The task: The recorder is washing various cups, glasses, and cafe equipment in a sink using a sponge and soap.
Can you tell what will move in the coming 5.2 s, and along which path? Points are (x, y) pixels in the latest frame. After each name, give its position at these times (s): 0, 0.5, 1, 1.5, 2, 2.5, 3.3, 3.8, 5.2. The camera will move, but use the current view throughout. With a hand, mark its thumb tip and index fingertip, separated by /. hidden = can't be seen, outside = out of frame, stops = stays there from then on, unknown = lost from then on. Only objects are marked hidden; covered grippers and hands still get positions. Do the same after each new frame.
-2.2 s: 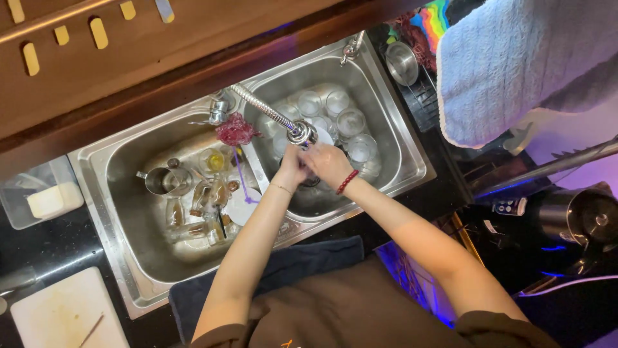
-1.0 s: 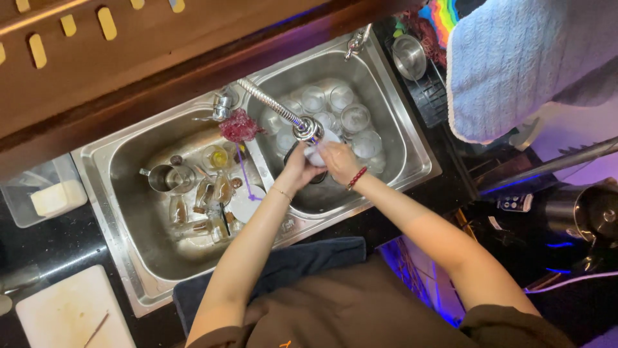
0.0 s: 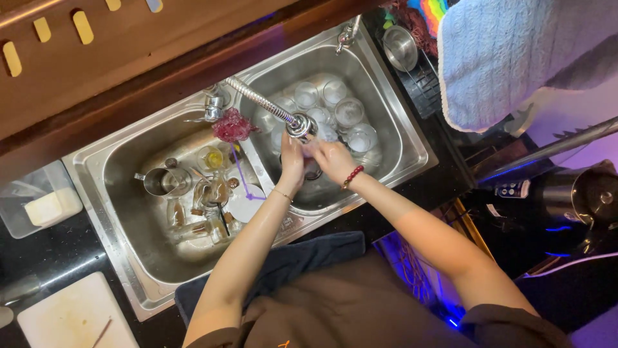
white ceramic cup: (313, 141) (312, 138) (303, 149) (308, 152) (311, 140) (309, 152) outside outside hidden
tall flared clear glass: hidden hidden hidden (332, 164) (332, 163) (334, 165) (317, 136) (313, 142) (322, 149)
left hand: (300, 133)/(301, 125) (297, 131)/(309, 132) (292, 135)/(295, 127) (310, 139)/(308, 133) (294, 128)/(312, 129) (317, 169)/(302, 133) (64, 209)/outside outside (321, 125)/(333, 133)
right hand: (311, 148)/(310, 147) (307, 140)/(311, 139) (300, 137)/(304, 132) (321, 113)/(321, 132) (327, 183)/(332, 145) (330, 179)/(329, 152) (315, 157)/(307, 120) (316, 159)/(311, 117) (322, 110)/(332, 110)

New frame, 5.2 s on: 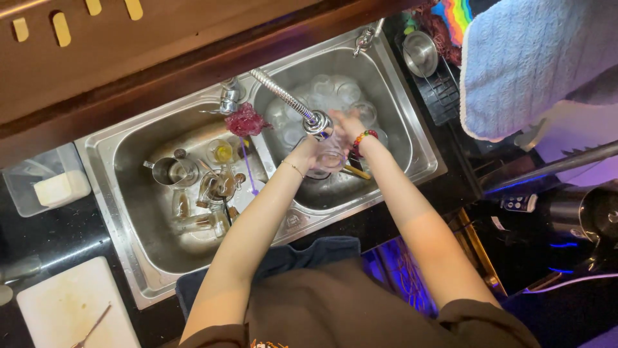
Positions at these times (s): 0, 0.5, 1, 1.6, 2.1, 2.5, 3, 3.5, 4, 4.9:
tall flared clear glass: (330, 150) (326, 147) (331, 138) (315, 155) (320, 135) (324, 140) (308, 175) (315, 147) (316, 151) (319, 155)
flexible chrome faucet sprayer: (318, 124) (318, 124) (318, 124) (317, 127) (300, 91) (318, 108) stops
left hand: (331, 126)/(342, 135) (322, 124)/(330, 121) (336, 160)/(326, 144) (329, 173)/(324, 148) (335, 166)/(325, 141) (338, 155)/(324, 130) (324, 165)/(323, 175) (324, 167)/(309, 136) (329, 163)/(309, 137) (325, 168)/(314, 141)
right hand: (333, 112)/(342, 112) (323, 143)/(335, 128) (331, 137)/(344, 117) (306, 147)/(313, 106) (278, 62)/(287, 81) (304, 97)/(315, 85) (317, 138)/(314, 137) (309, 135)/(310, 139) (313, 132)/(315, 134) (314, 140)/(312, 149)

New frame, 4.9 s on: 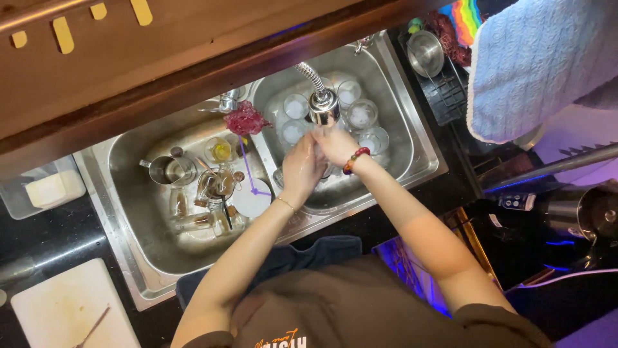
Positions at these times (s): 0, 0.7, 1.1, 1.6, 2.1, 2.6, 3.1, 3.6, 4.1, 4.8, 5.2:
tall flared clear glass: (320, 150) (328, 142) (348, 158) (345, 150) (343, 144) (343, 148) (331, 154) (336, 140) (357, 151) (403, 145) (423, 145)
tall faceted clear glass: (374, 141) (374, 141) (374, 141) (374, 141) (374, 141) (374, 141) (374, 141) (374, 141) (374, 141) (374, 141) (387, 134)
left hand: (326, 164)/(315, 136) (345, 149)/(330, 124) (331, 125)/(334, 123) (333, 161)/(348, 151) (343, 158)/(348, 159) (339, 155)/(326, 146) (322, 115)/(319, 111) (328, 154)/(309, 124) (314, 177)/(309, 177) (333, 154)/(330, 156) (371, 152)/(369, 143)
right hand: (315, 135)/(312, 144) (331, 167)/(349, 127) (348, 166)/(349, 147) (349, 161)/(353, 130) (340, 156)/(348, 127) (337, 167)/(339, 141) (341, 119)/(315, 146) (333, 158)/(342, 132) (359, 167)/(370, 135) (412, 175)/(430, 140) (429, 178)/(454, 151)

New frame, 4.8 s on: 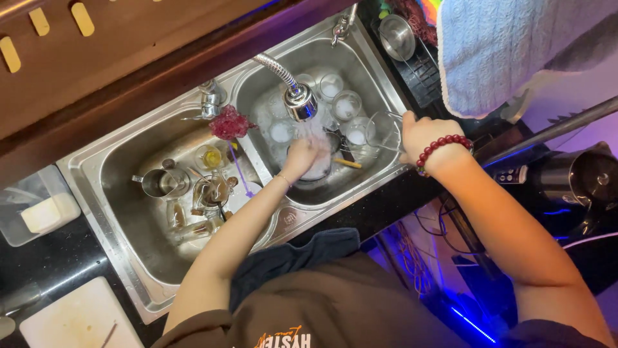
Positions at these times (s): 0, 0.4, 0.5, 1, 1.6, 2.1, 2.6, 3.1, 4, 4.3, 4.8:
white ceramic cup: hidden hidden hidden hidden outside outside outside outside (244, 140) (151, 275) (57, 275)
tall flared clear glass: (391, 133) (411, 132) (406, 138) (401, 142) outside outside outside outside hidden hidden hidden
tall faceted clear glass: (359, 131) (371, 123) (368, 128) (342, 140) (333, 161) (330, 156) (325, 155) (321, 151) (298, 140) hidden hidden
left hand: (325, 150)/(323, 153) (361, 145)/(359, 136) (365, 148)/(365, 139) (337, 137)/(337, 136) (343, 130)/(340, 129) (337, 124)/(326, 118) (343, 121)/(341, 109) (350, 125)/(332, 107) (337, 114)/(310, 101) (265, 128)/(248, 129) (220, 166)/(219, 163)
right hand: (402, 162)/(416, 126) (419, 162)/(441, 134) (417, 165)/(438, 135) (421, 179)/(430, 112) outside outside outside outside (279, 216)/(214, 115) (173, 301)/(132, 243) (66, 294)/(23, 257)

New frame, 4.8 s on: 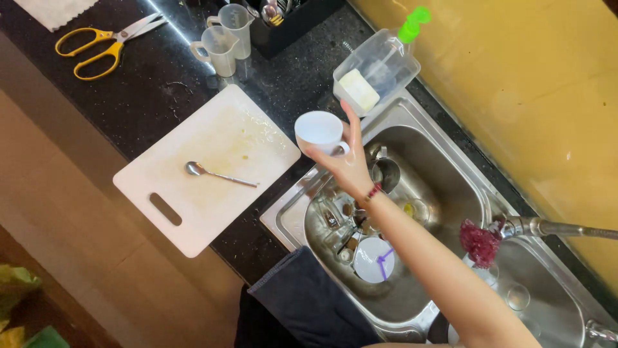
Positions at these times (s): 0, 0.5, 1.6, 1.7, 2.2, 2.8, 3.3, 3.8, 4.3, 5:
white ceramic cup: (321, 133) (301, 85) (337, 121) stops
left hand: (421, 239)/(411, 227) (443, 213)/(439, 211) (509, 339)/(506, 331) outside/(521, 338) outside outside outside outside outside (519, 339)/(517, 341)
right hand: (309, 151)/(340, 103) (284, 106)/(319, 67) outside outside outside outside outside outside outside outside

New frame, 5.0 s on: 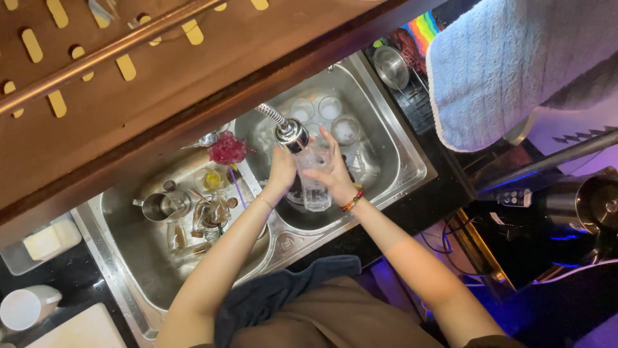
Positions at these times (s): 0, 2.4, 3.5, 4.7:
tall faceted clear glass: (314, 177) outside hidden hidden
small clear glass: hidden (332, 139) (314, 149) (302, 159)
rounded clear glass: (346, 130) (346, 130) (346, 130) (331, 132)
left hand: (299, 146)/(306, 145) (342, 158)/(326, 132) (324, 161)/(308, 133) (320, 169)/(290, 145)
right hand: (306, 173)/(319, 131) outside (309, 158)/(310, 139) (329, 155)/(336, 125)

